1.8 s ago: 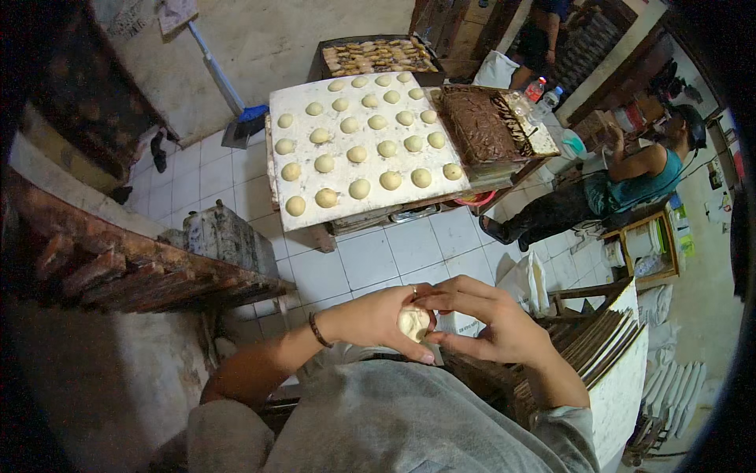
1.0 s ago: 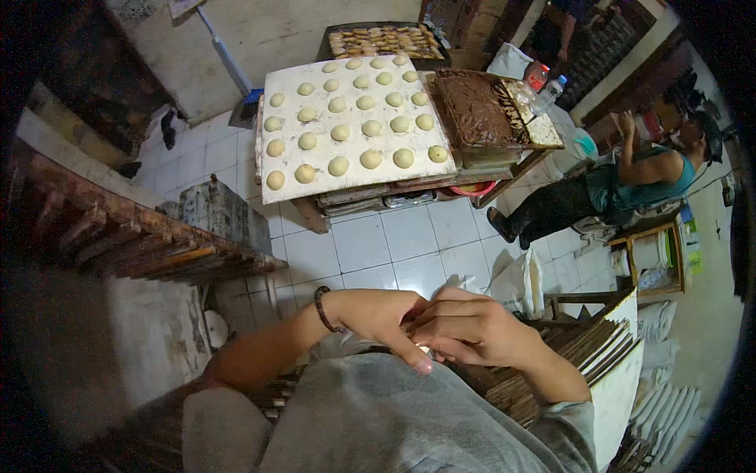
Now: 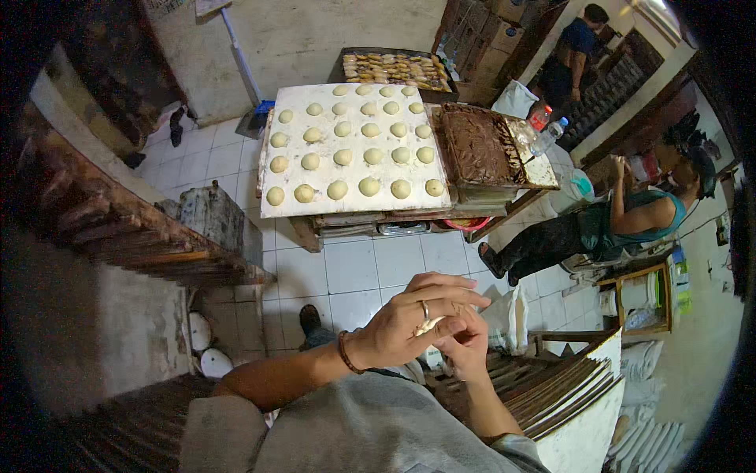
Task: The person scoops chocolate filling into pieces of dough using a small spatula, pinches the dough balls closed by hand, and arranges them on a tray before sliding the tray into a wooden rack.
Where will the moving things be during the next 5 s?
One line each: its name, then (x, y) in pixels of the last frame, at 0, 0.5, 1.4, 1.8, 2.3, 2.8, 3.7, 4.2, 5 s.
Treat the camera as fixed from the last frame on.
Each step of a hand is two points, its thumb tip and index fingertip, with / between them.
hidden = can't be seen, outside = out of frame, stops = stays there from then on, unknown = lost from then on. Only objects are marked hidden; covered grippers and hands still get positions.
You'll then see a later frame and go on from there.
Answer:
filled dough ball: (428, 325) (402, 286) (356, 289) (284, 251) (263, 221) (288, 126) (285, 104) (283, 94) (283, 94)
left hand: (459, 326)/(476, 309) (391, 244)/(407, 283) (341, 263)/(362, 270) (278, 230)/(292, 242) (250, 214)/(265, 210) (253, 165)/(255, 171) (242, 270)/(244, 276) (286, 147)/(280, 135) (283, 168)/(277, 155)
right hand: (429, 339)/(432, 308) (418, 313)/(432, 281) (364, 304)/(362, 287) (286, 260)/(285, 245) (260, 217)/(261, 211) (281, 134)/(281, 124) (273, 101)/(274, 96) (279, 129)/(276, 117) (303, 142)/(306, 130)

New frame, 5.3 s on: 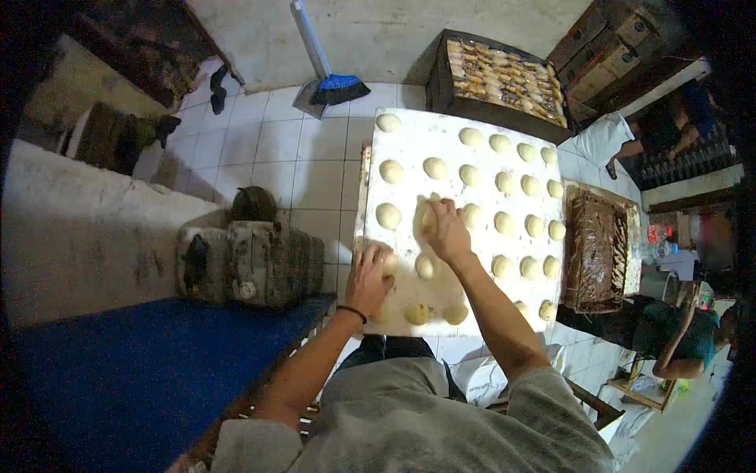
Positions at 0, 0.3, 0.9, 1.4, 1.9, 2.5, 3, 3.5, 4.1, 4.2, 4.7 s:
left hand: (389, 282)/(385, 254) (385, 299)/(383, 270) (431, 331)/(447, 313) (468, 332)/(478, 301) (467, 331)/(473, 303) (468, 329)/(469, 298) (473, 292)/(471, 259) (472, 293)/(472, 263) (481, 244)/(477, 210) (467, 259)/(462, 220) (342, 312)/(329, 299)
right hand: (424, 230)/(425, 204) (412, 288)/(417, 258) (466, 322)/(476, 295) (476, 325)/(490, 299) (506, 325)/(520, 295) (476, 333)/(490, 303) (478, 292)/(494, 265) (484, 278)/(499, 252) (486, 218)/(496, 192) (468, 198)/(478, 172) (410, 191)/(421, 163)

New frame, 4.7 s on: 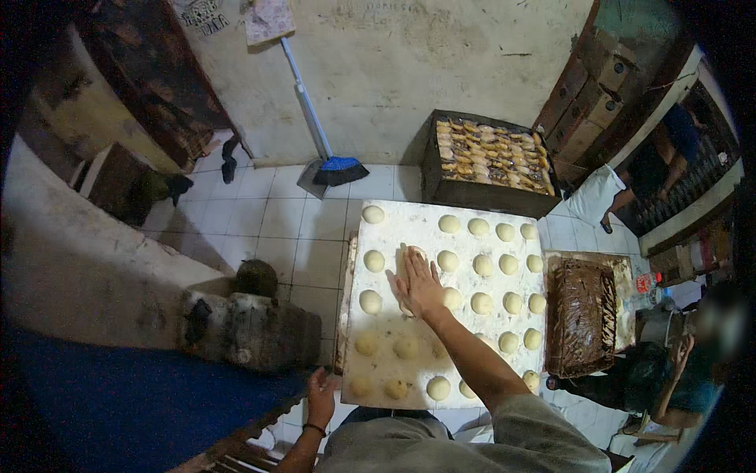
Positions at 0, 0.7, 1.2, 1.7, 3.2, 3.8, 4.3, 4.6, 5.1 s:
white tray of filled dough balls: (449, 300) (460, 299) (444, 300) (428, 315) (448, 346) (454, 365) hidden hidden hidden
left hand: (331, 381)/(320, 369) (343, 371)/(344, 364) (329, 371)/(329, 367) (318, 388)/(320, 383) (333, 358)/(347, 355) outside unknown
right hand: (393, 277)/(405, 251) (542, 385)/(541, 382) (527, 379)/(519, 382) (509, 386)/(503, 388) (541, 370)/(529, 366) (599, 320)/(578, 312) (722, 246)/(703, 217) unknown

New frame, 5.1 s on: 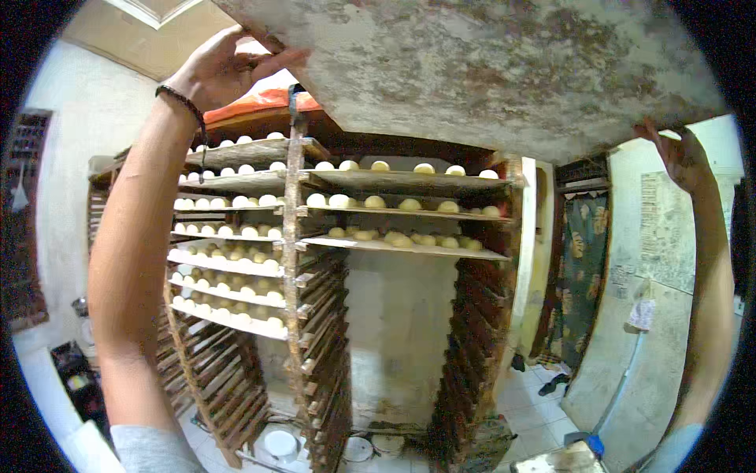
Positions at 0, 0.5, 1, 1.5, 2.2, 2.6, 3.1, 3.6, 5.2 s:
white tray of filled dough balls: (484, 71) (390, 93) (392, 99) (404, 100) (395, 125) (399, 144) (402, 147) (410, 160) (410, 160)
white tray of plain dough balls: (402, 183) (402, 183) (402, 183) (402, 183) (402, 183) (402, 183) (402, 183) (406, 180) (396, 143)
left hand: (263, 29)/(287, 43) (215, 60)/(240, 73) (241, 90)/(253, 90) (279, 117)/(289, 114) (285, 89)/(290, 88) (310, 117)/(315, 120) (319, 127)/(329, 135) (307, 175)/(300, 165) (278, 162)/(284, 147)
right hand: (662, 128)/(648, 124) (605, 89)/(591, 90) (584, 94)/(565, 95) (542, 122)/(526, 120) (524, 98)/(515, 104) (499, 124)/(500, 126) (486, 133)/(485, 136) (504, 179)/(508, 172) (561, 157)/(543, 149)

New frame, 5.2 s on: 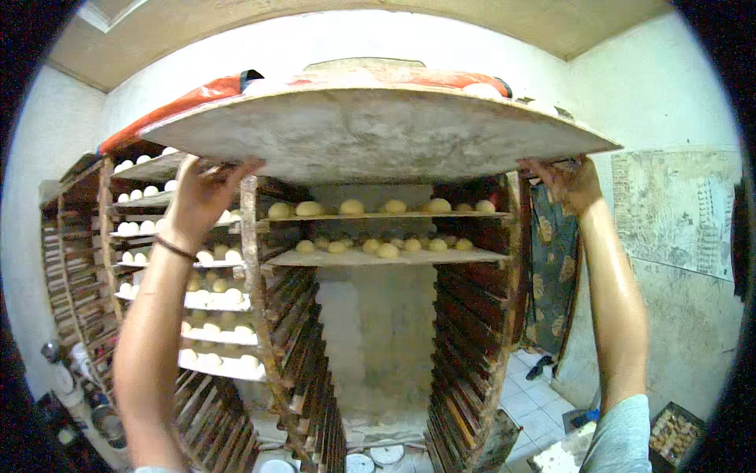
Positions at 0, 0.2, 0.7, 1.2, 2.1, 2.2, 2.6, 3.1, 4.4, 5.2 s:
white tray of plain dough balls: (378, 132) (404, 96) (570, 9) (673, 365) (617, 458) (616, 455) (613, 450) (612, 457) stops
piece of pale dough: (286, 167) (286, 167) (286, 167) (286, 167) (286, 167) (286, 167) (286, 167) (548, 436) (573, 469) (557, 458)
left hand: (230, 164)/(237, 145) (169, 134)/(201, 127) (77, 48)/(161, 49) (518, 352)/(525, 313) (568, 407)/(567, 419) (562, 407)/(560, 419) (563, 416)/(560, 418) (546, 442)/(557, 432) (573, 457)/(574, 460) (559, 450)/(565, 452)
right hand: (564, 143)/(539, 136) (600, 136)/(575, 129) unknown

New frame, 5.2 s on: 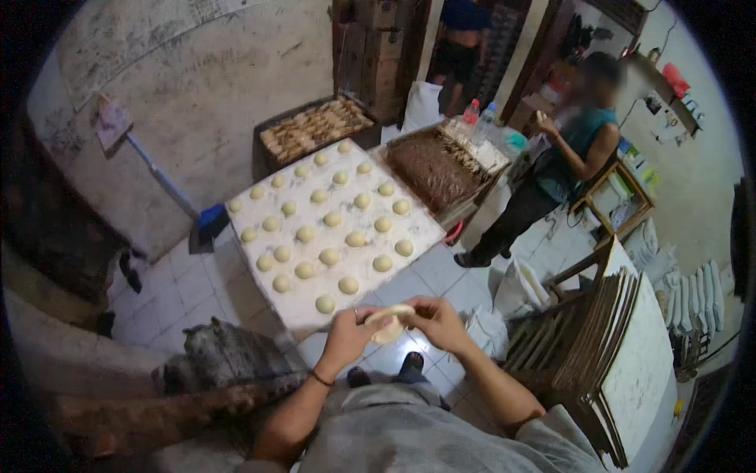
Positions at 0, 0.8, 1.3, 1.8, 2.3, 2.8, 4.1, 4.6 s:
piece of pale dough: (389, 323) (390, 336) (391, 336) (387, 329) (392, 293) (386, 259) (383, 239) (435, 164)
small spatula: hidden hidden hidden hidden hidden (445, 196) (430, 184) (469, 159)
left hand: (382, 323)/(378, 312) (386, 331)/(386, 321) (391, 345)/(391, 331) (408, 349)/(404, 327) (408, 311)/(401, 297) (403, 269)/(391, 264) (399, 245)/(381, 241) (444, 179)/(434, 168)
right hand: (401, 318)/(397, 314) (399, 329)/(397, 321) (395, 332)/(393, 323) (413, 348)/(394, 333) (447, 250)/(444, 238) (448, 193)/(451, 194) (432, 185)/(427, 185) (473, 156)/(471, 161)

